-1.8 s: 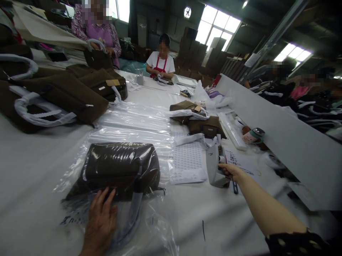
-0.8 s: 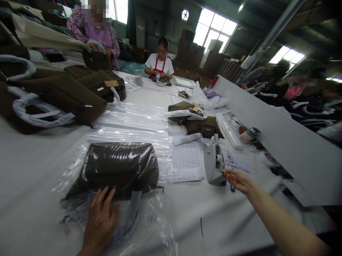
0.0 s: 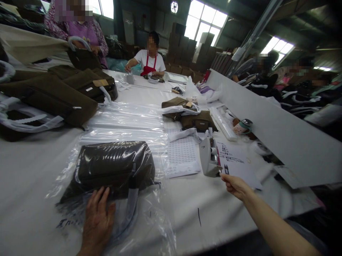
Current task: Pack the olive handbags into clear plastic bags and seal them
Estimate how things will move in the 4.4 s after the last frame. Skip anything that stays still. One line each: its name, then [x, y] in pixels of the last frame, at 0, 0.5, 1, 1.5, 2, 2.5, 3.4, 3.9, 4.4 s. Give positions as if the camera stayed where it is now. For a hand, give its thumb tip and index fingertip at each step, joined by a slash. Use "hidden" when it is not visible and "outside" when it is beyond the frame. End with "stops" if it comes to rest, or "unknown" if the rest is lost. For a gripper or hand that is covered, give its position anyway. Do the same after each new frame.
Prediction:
olive handbag in clear plastic bag: [113, 169] [116, 171] [106, 175] [110, 174] [120, 178] [105, 197] [107, 184] [110, 182] [109, 196]
left hand: [113, 204]/[108, 188] [104, 207]/[101, 192] [103, 211]/[88, 199] [98, 218]/[100, 201] outside outside [94, 229]/[87, 212] [94, 227]/[86, 209] [91, 232]/[80, 215]
right hand: [220, 176]/[224, 177] [197, 176]/[202, 181] unknown

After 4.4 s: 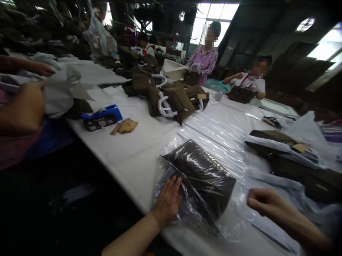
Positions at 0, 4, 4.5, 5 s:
olive handbag with wrapped handles: [160, 103] hidden [172, 160] [188, 242]

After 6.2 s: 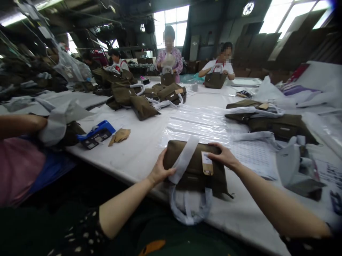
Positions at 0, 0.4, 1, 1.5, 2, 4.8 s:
olive handbag with wrapped handles: [193, 167] [194, 174] [194, 178] [192, 179] [192, 179] [191, 182]
clear plastic bag: [197, 127] [197, 127] [197, 127] [198, 127] [196, 130] [191, 145]
left hand: [175, 168]/[166, 148] [187, 170]/[194, 156] [194, 161]/[192, 148] [177, 130]/[178, 131] [181, 140]/[179, 139] [161, 149]/[157, 145]
right hand: [208, 154]/[209, 144] [206, 152]/[206, 146] [192, 159]/[189, 149] [216, 138]/[216, 138] [206, 146]/[207, 147] unknown

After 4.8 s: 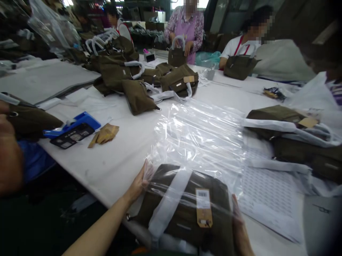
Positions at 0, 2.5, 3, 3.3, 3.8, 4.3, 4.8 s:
olive handbag with wrapped handles: [184, 208] [209, 184] [210, 188] [211, 191] [201, 169] [198, 169] [196, 169]
clear plastic bag: [192, 167] [216, 171] [221, 174] [226, 175] [202, 173] [200, 177] [198, 180]
white sticker sheet: [270, 198] [270, 198] [270, 198] [270, 198] [270, 198] [270, 198] [273, 189]
left hand: [147, 176]/[147, 158] [150, 163]/[156, 163] [128, 160]/[138, 143] [153, 116]/[160, 123] [145, 170]/[147, 178] unknown

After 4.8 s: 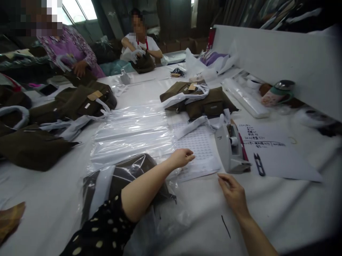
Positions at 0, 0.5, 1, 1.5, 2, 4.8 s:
olive handbag with wrapped handles: [120, 191] [120, 191] [120, 191] [120, 191] [124, 200] [70, 151]
clear plastic bag: [128, 199] [128, 199] [128, 199] [128, 199] [128, 213] [83, 152]
white sticker sheet: [198, 151] [198, 151] [198, 151] [196, 152] [192, 160] [192, 160]
small white sticker: hidden hidden [215, 174] [217, 186] [72, 197] hidden
left hand: [195, 158]/[193, 156] [210, 173]/[209, 165] [212, 181]/[215, 168] [204, 187]/[209, 173] [66, 243]/[71, 224] unknown
right hand: [219, 180]/[218, 176] [214, 172]/[214, 170] [216, 176]/[217, 177] [221, 184]/[220, 187] [67, 196]/[85, 193] [178, 84]/[171, 104]

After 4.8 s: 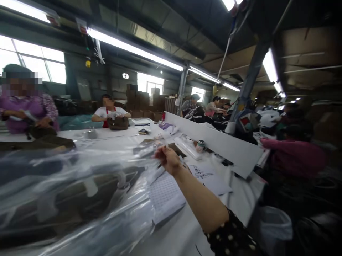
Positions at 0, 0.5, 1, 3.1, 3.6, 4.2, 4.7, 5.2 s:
olive handbag with wrapped handles: [59, 203] [79, 234] outside outside [115, 252] [117, 254] [119, 235] [125, 242]
clear plastic bag: [72, 203] [90, 245] outside outside outside outside outside outside
right hand: [161, 147]/[157, 153] [166, 241]/[163, 233] outside [211, 209]/[214, 207] [146, 249]/[152, 245] [110, 248]/[114, 230] outside outside

